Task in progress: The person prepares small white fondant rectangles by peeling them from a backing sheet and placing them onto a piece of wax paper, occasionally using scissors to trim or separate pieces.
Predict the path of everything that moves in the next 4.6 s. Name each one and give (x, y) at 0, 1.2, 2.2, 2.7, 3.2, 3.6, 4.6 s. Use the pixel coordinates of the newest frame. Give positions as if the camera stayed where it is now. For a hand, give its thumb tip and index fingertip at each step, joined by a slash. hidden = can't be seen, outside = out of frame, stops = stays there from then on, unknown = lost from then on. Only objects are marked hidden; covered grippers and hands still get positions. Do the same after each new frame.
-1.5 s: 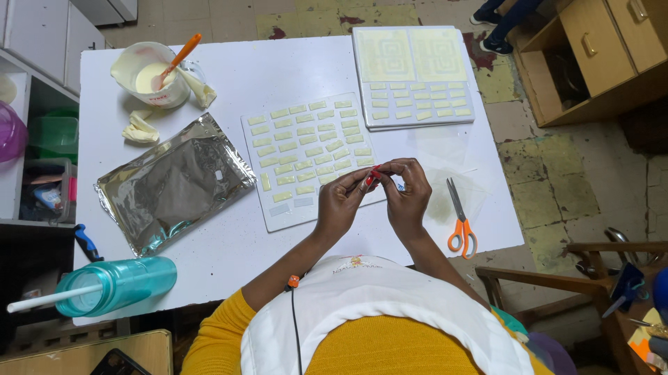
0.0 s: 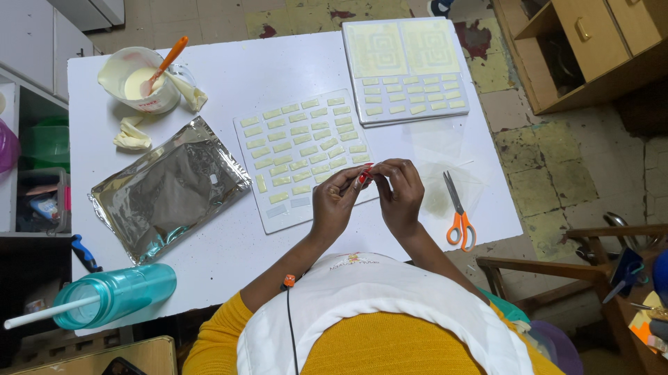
small grey-backed transfer label: (366, 174) (367, 174) (355, 187) (329, 183) (335, 191) (340, 193) (340, 186)
left hand: (362, 178)/(368, 166) (363, 178)/(369, 165) (354, 189)/(358, 175) (320, 183)/(324, 170) (327, 194)/(327, 181) (332, 196)/(333, 182) (331, 207)/(336, 189)
right hand: (373, 168)/(373, 172) (374, 171)/(375, 171) (362, 191)/(365, 196) (431, 179)/(431, 171) (369, 188)/(367, 183) (349, 193)/(349, 190) (364, 185)/(362, 182)

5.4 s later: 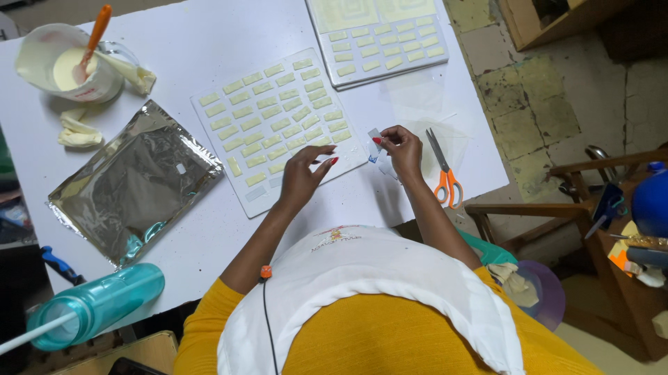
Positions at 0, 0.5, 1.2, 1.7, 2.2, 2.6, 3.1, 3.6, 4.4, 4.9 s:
small grey-backed transfer label: (375, 135) (344, 156) (342, 165) (338, 163) (339, 163) (334, 163) (301, 172) (304, 176) hidden hidden
small grey-backed transfer label: hidden hidden hidden hidden hidden hidden hidden hidden (376, 149) (389, 140)
left hand: (333, 164)/(334, 146) (340, 158)/(345, 143) (339, 171)/(342, 152) (336, 169)/(340, 150) (333, 168)/(337, 144) (324, 158)/(330, 144) (291, 176)/(296, 165) (299, 182)/(298, 172) (309, 199)/(312, 177) (301, 195)/(302, 173)
right hand: (379, 141)/(381, 137) (349, 152)/(353, 151) (342, 159)/(345, 161) (341, 157)/(341, 163) (342, 159)/(348, 157) (342, 164)/(347, 165) (413, 158)/(415, 156) (387, 161)/(387, 154) (374, 152)/(378, 145) (388, 146)/(386, 138)

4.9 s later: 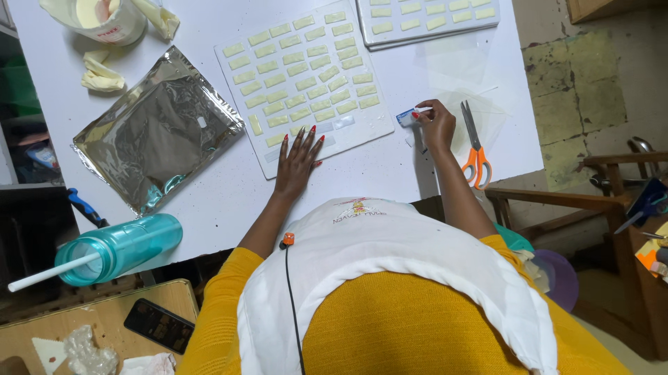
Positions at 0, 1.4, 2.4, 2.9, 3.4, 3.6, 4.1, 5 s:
small grey-backed transfer label: (422, 110) (365, 122) stops
left hand: (322, 161)/(325, 138) (361, 130)/(364, 117) (355, 130)/(358, 121) (357, 131)/(360, 119) (359, 133)/(361, 123) (360, 133)/(362, 123) (359, 134)/(362, 126) (355, 130)/(357, 121)
right hand: (420, 117)/(418, 108) (376, 115)/(376, 119) (371, 122)/(366, 123) (373, 118)/(374, 120) (375, 116)/(381, 121) (377, 117)/(381, 121) stops

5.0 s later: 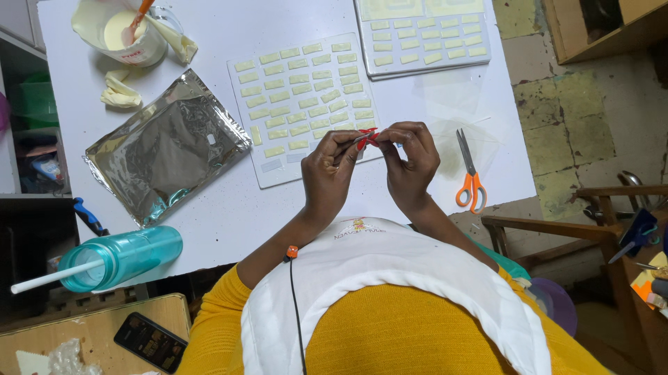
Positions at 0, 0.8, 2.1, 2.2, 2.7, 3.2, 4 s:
small grey-backed transfer label: (366, 136) (367, 136) (368, 136) (368, 136) (368, 137) (368, 142) (370, 156)
left hand: (358, 144)/(360, 135) (359, 146)/(363, 138) (360, 146)/(362, 138) (360, 146)/(362, 138) (360, 146)/(362, 138) (361, 148)/(366, 129) (369, 149)/(370, 150)
right hand: (378, 133)/(378, 139) (377, 134)/(375, 137) (376, 132)/(379, 136) (377, 132)/(380, 136) (377, 133)/(377, 137) (368, 141)/(373, 141) (375, 147)/(373, 152)

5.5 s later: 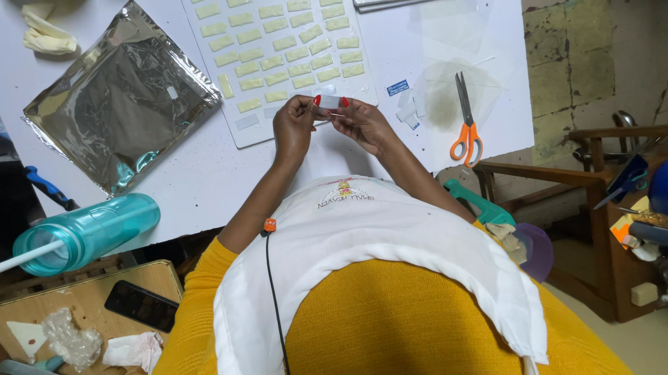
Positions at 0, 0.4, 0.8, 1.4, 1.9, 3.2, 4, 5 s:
small grey-backed transfer label: (330, 101) (352, 88) stops
small blue-printed transfer label: (397, 87) (397, 87) (397, 87) (397, 87) (400, 88) (362, 135) (367, 133) (364, 119)
left hand: (314, 102)/(320, 104) (311, 124)/(315, 117) (308, 130)/(312, 123) (311, 130)/(316, 123) (316, 130)/(323, 122) (357, 129)/(367, 98) (358, 126)/(368, 98) (354, 119)/(366, 108)
right hand: (338, 104)/(337, 103) (362, 91)/(361, 88) (357, 89)/(359, 82) (362, 79)/(363, 81) (404, 88)/(405, 84) (377, 104)/(383, 102) (382, 100)/(386, 104) (377, 104)/(374, 110)

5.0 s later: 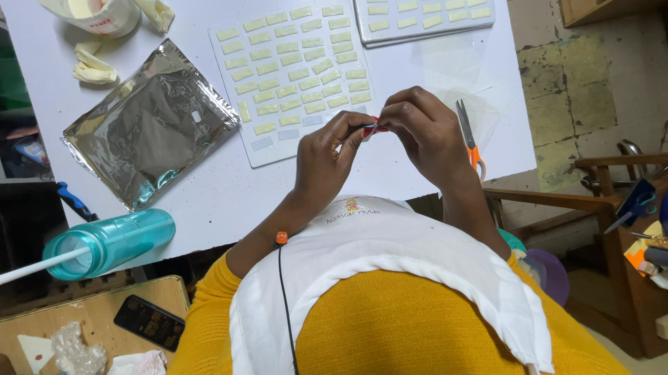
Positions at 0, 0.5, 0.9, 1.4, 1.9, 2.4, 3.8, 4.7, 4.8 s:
small blue-printed transfer label: (369, 126) (369, 128) (360, 122) (340, 118) (342, 127) (334, 127) (333, 129) hidden hidden
small grey-backed transfer label: hidden hidden hidden hidden hidden hidden (418, 124) (381, 121) (372, 117)
left hand: (361, 129)/(371, 120) (361, 126)/(370, 115) (346, 115)/(352, 118) (328, 111)/(330, 108) (332, 129)/(332, 123) (315, 151)/(319, 139) (323, 150)/(316, 121) (370, 131)/(369, 99) (374, 124)/(376, 100)
right hand: (381, 116)/(379, 120) (379, 112)/(378, 115) (368, 123)/(372, 129) (453, 128)/(451, 126) (356, 126)/(352, 121) (346, 126)/(346, 126) (424, 133)/(425, 119) (385, 112)/(386, 106) (370, 110)/(375, 103)

